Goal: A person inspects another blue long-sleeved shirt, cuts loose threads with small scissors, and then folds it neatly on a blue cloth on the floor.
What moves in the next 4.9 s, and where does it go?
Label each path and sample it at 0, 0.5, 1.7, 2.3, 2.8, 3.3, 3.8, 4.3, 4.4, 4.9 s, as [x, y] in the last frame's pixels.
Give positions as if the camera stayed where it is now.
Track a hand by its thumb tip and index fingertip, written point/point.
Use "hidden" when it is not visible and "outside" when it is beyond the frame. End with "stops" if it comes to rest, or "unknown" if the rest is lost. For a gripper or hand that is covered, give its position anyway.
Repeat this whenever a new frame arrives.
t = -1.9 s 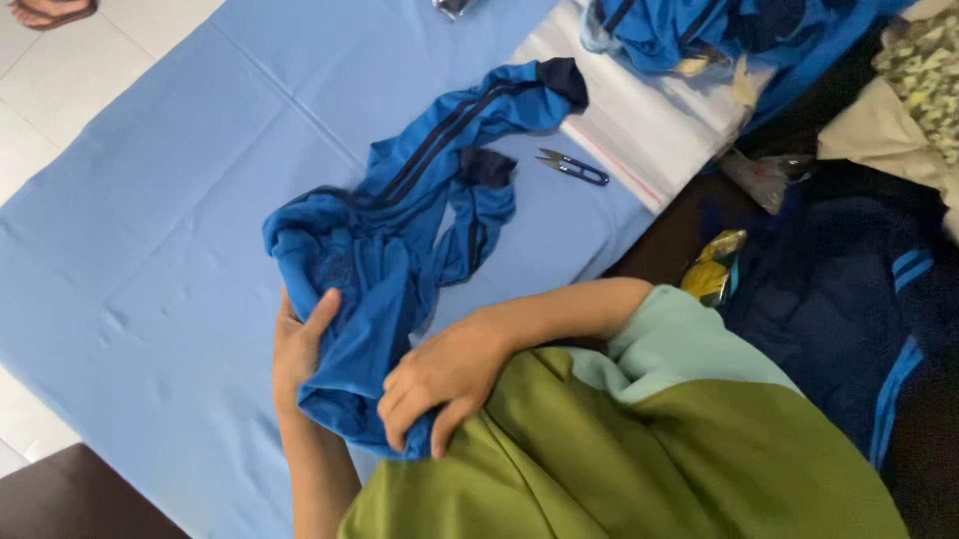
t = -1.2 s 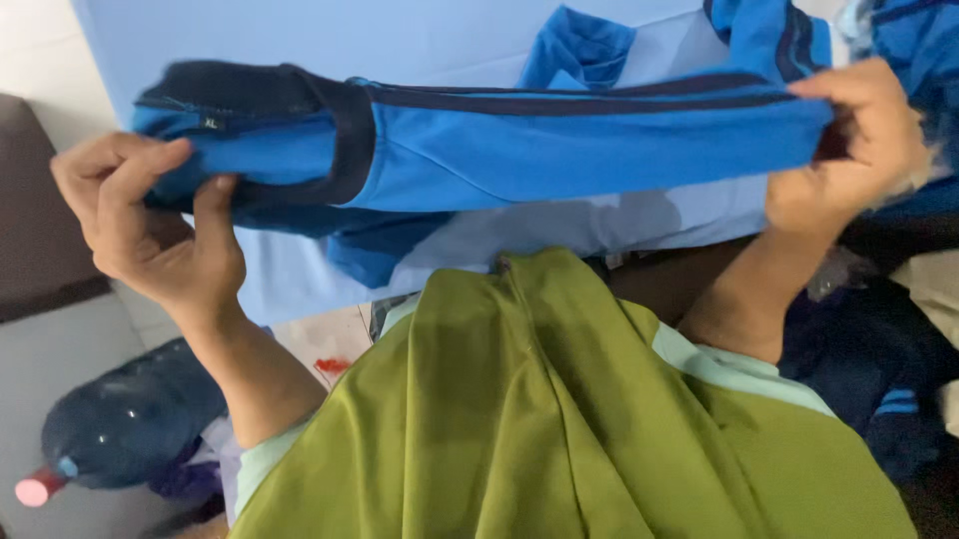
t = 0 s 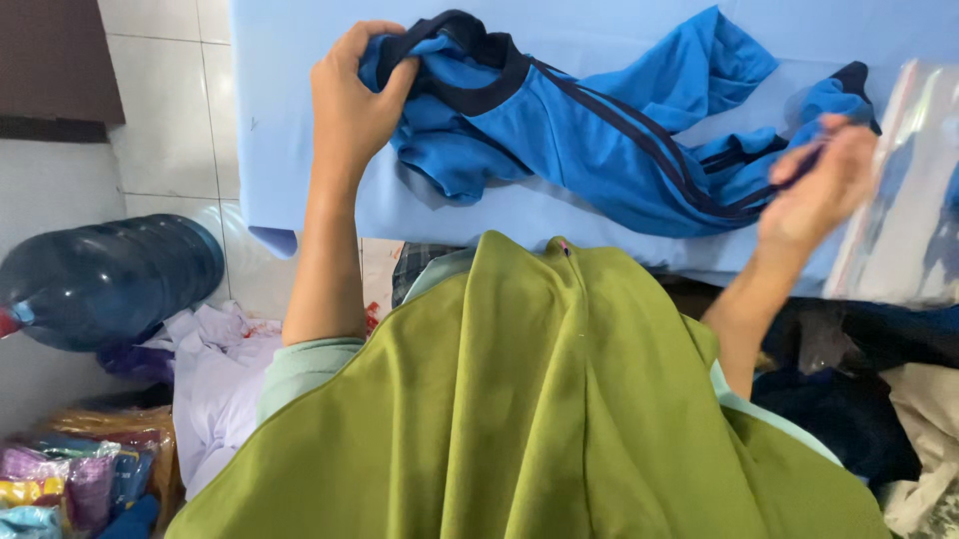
blue long-sleeved shirt with navy trim: [547, 132] [618, 163] [598, 148] [576, 151] [566, 154] [589, 151] [585, 147] [588, 133] stops
small black thread scissors: [806, 159] [898, 176] [634, 178] [648, 172] [643, 160] [649, 174] [632, 156] [603, 160] stops
left hand: [410, 72]/[406, 48] [452, 115]/[441, 152] [554, 161]/[551, 158] [439, 128]/[451, 138] [414, 153]/[418, 142] [570, 147]/[579, 141] [563, 151]/[564, 153] [570, 154]/[568, 159] stops
right hand: [849, 145]/[827, 137] [828, 161]/[832, 176] [603, 158]/[609, 163] [615, 161]/[615, 163] [612, 148]/[610, 148] [615, 166]/[615, 160] [611, 169]/[617, 180] [591, 176]/[605, 180] stops

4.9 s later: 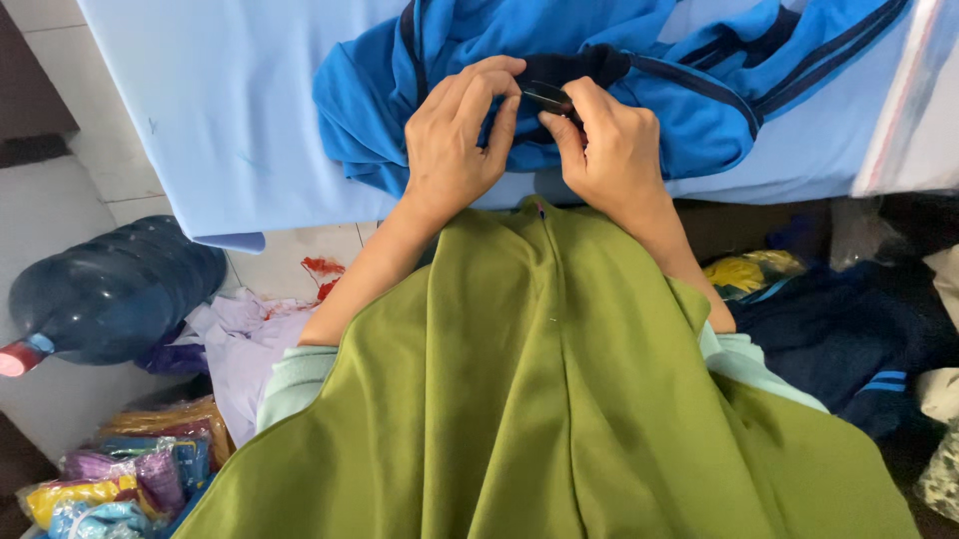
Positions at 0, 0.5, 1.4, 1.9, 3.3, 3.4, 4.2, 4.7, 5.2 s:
blue long-sleeved shirt with navy trim: [547, 52] [544, 51] [539, 79] [534, 94] [527, 85] [538, 83] [556, 67] [547, 76] [545, 77]
small black thread scissors: [550, 100] [566, 105] [698, 70] [696, 62] [696, 99] [691, 99] [675, 99] [712, 85] [676, 122]
left hand: [510, 101]/[515, 104] [507, 115]/[508, 121] [427, 121]/[432, 114] [386, 80]/[380, 112] [369, 62]/[358, 54] [393, 72]/[359, 37] [515, 95]/[520, 102] [462, 87]/[423, 34] [439, 138]/[419, 139]
right hand: [551, 119]/[568, 114] [561, 123]/[569, 122] [633, 89]/[665, 107] [666, 71]/[630, 83] [647, 121]/[628, 100] [640, 120]/[621, 98] [617, 113]/[608, 92] [668, 87]/[648, 73] [704, 78]/[697, 95]

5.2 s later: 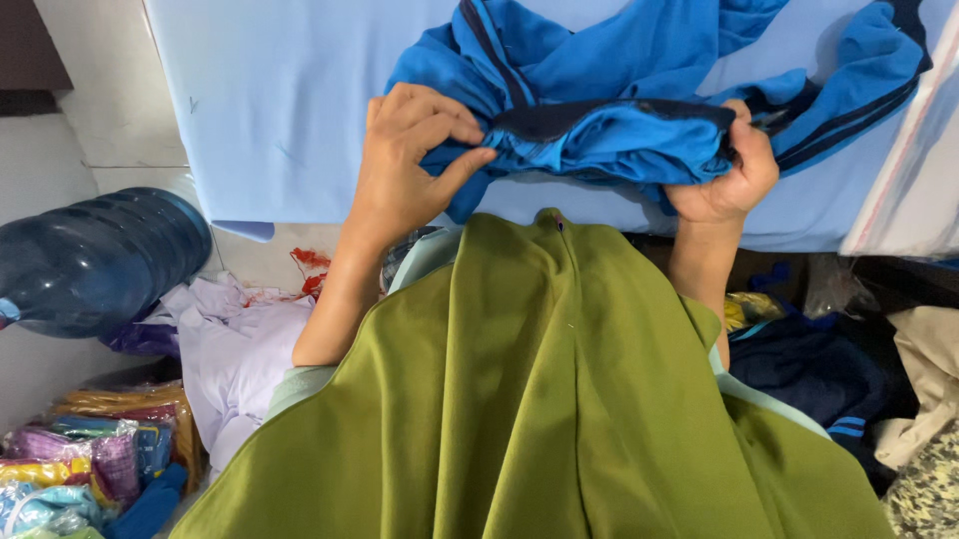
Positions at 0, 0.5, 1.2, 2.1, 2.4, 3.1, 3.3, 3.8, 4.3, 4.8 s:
blue long-sleeved shirt with navy trim: [599, 112] [599, 113] [603, 106] [594, 109] [626, 106] [616, 110] [615, 101] [622, 96] [586, 66] [577, 80]
small black thread scissors: [715, 170] [680, 200] [650, 199] [669, 191] [738, 157] [770, 140] [773, 137] [767, 128] [887, 83] [914, 128]
left hand: [498, 157]/[480, 155] [495, 73]/[483, 63] [495, 59]/[496, 65] [244, 83]/[189, 60] [520, 117]/[501, 130] [551, 115]/[563, 51] [553, 95]/[552, 72] [543, 47]/[530, 76] [413, 51]/outside outside
right hand: [740, 133]/[729, 146] [627, 222]/[659, 227] [597, 213]/[627, 225] [624, 197]/[634, 206] [767, 118]/[743, 138] [756, 133]/[749, 122] [758, 135]/[751, 137] [711, 123]/[722, 88] [826, 99]/[854, 70] [868, 107]/[883, 106]

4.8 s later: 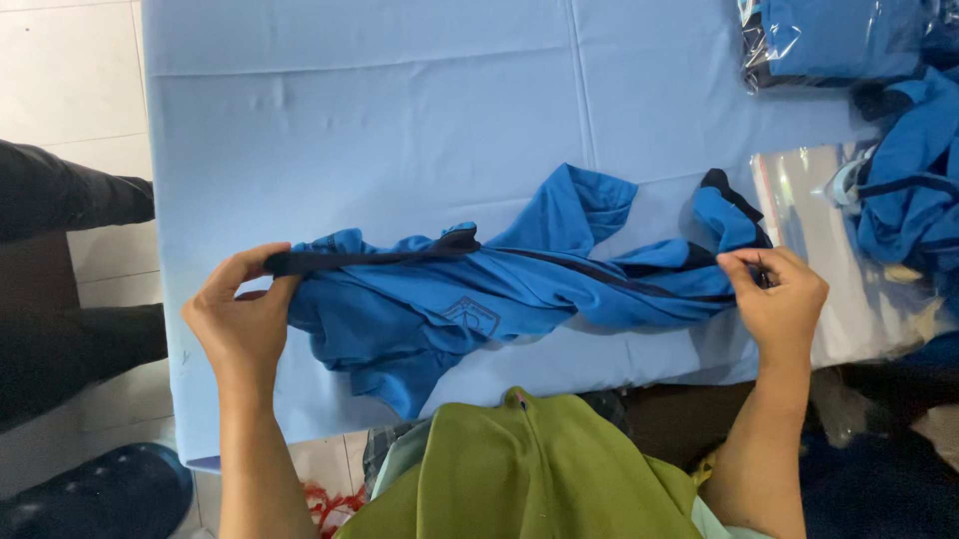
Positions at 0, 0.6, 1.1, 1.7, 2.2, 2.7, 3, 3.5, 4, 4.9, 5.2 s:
blue long-sleeved shirt with navy trim: [487, 292] [492, 319] [467, 195] [449, 204] [435, 211] [467, 210] [480, 204] [478, 201] [484, 203] [503, 184] [501, 192]
small black thread scissors: [761, 273] [954, 325] [887, 83] [601, 233] [669, 198] [732, 166] [716, 194] [686, 242] hidden hidden [759, 299]
left hand: [289, 278]/[291, 256] [64, 267]/[83, 233] [322, 22]/outside [282, 295]/[263, 294] [231, 309]/[222, 318] [313, 310]/[302, 303] [382, 307]/[377, 302] [379, 307]/[375, 305] [380, 306]/[378, 302] [542, 399]/[561, 351] [423, 259]/[426, 238]
right hand: [721, 265]/[731, 262] [865, 320]/[868, 294] [858, 78]/[848, 77] [566, 244]/[580, 213] [686, 339]/[686, 353] [702, 169]/[712, 161] [705, 182]/[712, 186] [658, 238]/[654, 242] [676, 262]/[665, 263] [669, 279]/[670, 279] [730, 280]/[728, 288]

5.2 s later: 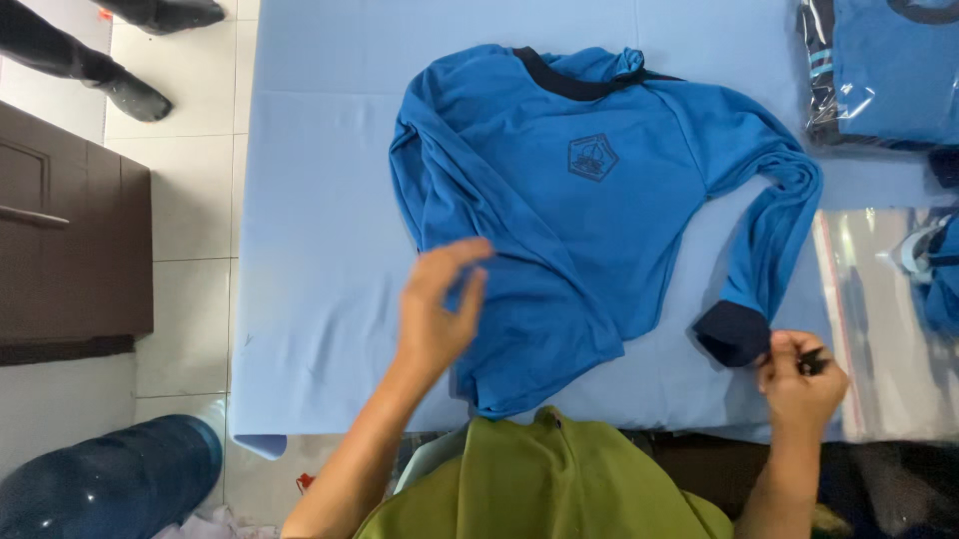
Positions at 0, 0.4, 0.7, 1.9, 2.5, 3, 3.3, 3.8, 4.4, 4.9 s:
blue long-sleeved shirt with navy trim: [554, 225] [553, 226] [549, 225] [572, 202] [565, 204] [562, 201] [552, 203] stops
small black thread scissors: [811, 362] [790, 367] [649, 316] [490, 289] [482, 285] [505, 299] [488, 321] [419, 350] [447, 395] [425, 341]
left hand: [481, 283]/[487, 264] [423, 207]/[420, 223] [313, 171]/[332, 186] [398, 299]/[394, 288] [382, 327]/[370, 311] [371, 331]/[373, 320] [359, 353]/[362, 341] [356, 356]/[354, 352] [312, 367]/[313, 365] [403, 358]/[394, 347]
right hand: [781, 339]/[778, 346] [733, 351]/[751, 331] [621, 312]/[628, 311] [461, 294]/[460, 282] [439, 304]/[444, 300] [472, 309]/[477, 304] [467, 320]/[464, 330] [408, 334]/[409, 337] [429, 392]/[441, 400] [409, 341]/[406, 338]

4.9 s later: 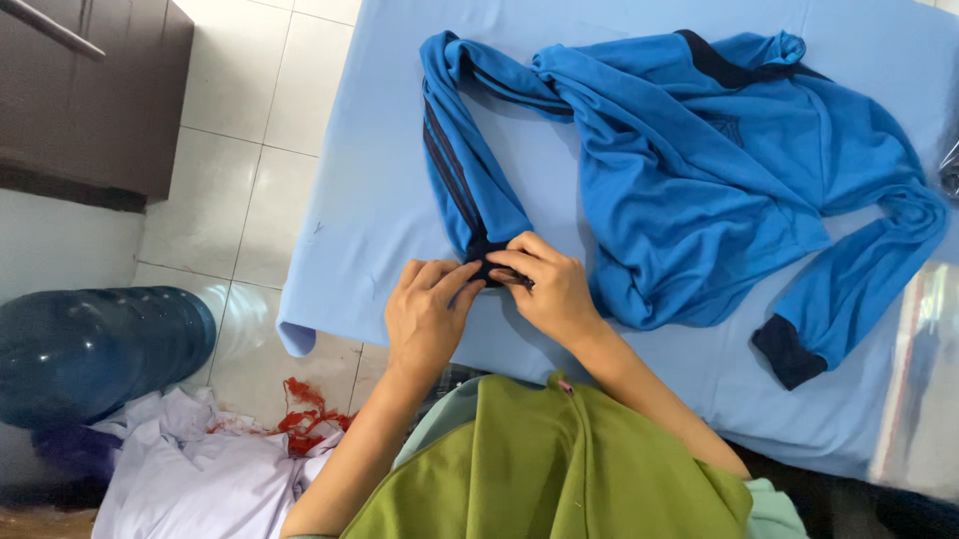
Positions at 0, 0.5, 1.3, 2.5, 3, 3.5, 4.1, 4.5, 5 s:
blue long-sleeved shirt with navy trim: [701, 177] [703, 176] [703, 175] [702, 178] [706, 179] [721, 181] [695, 185] [720, 186] [718, 184]
small black thread scissors: [509, 279] [503, 362] [492, 297] [573, 250] [573, 252] [575, 319] [856, 378] [804, 367] [806, 383]
left hand: [480, 290]/[476, 276] [416, 297]/[415, 306] [456, 280]/[457, 286] [502, 262]/[506, 269] [479, 240]/[496, 265] [406, 219]/[417, 241] [672, 330]/[683, 321] [741, 349]/[745, 346] [689, 293]/[692, 327]
right hand: [493, 275]/[491, 271] [486, 365]/[497, 376] [485, 278]/[485, 292] [548, 242]/[546, 279] [532, 265]/[540, 259] [560, 324]/[544, 330] [826, 355]/[817, 364] [772, 337]/[752, 350] [755, 361]/[764, 348]

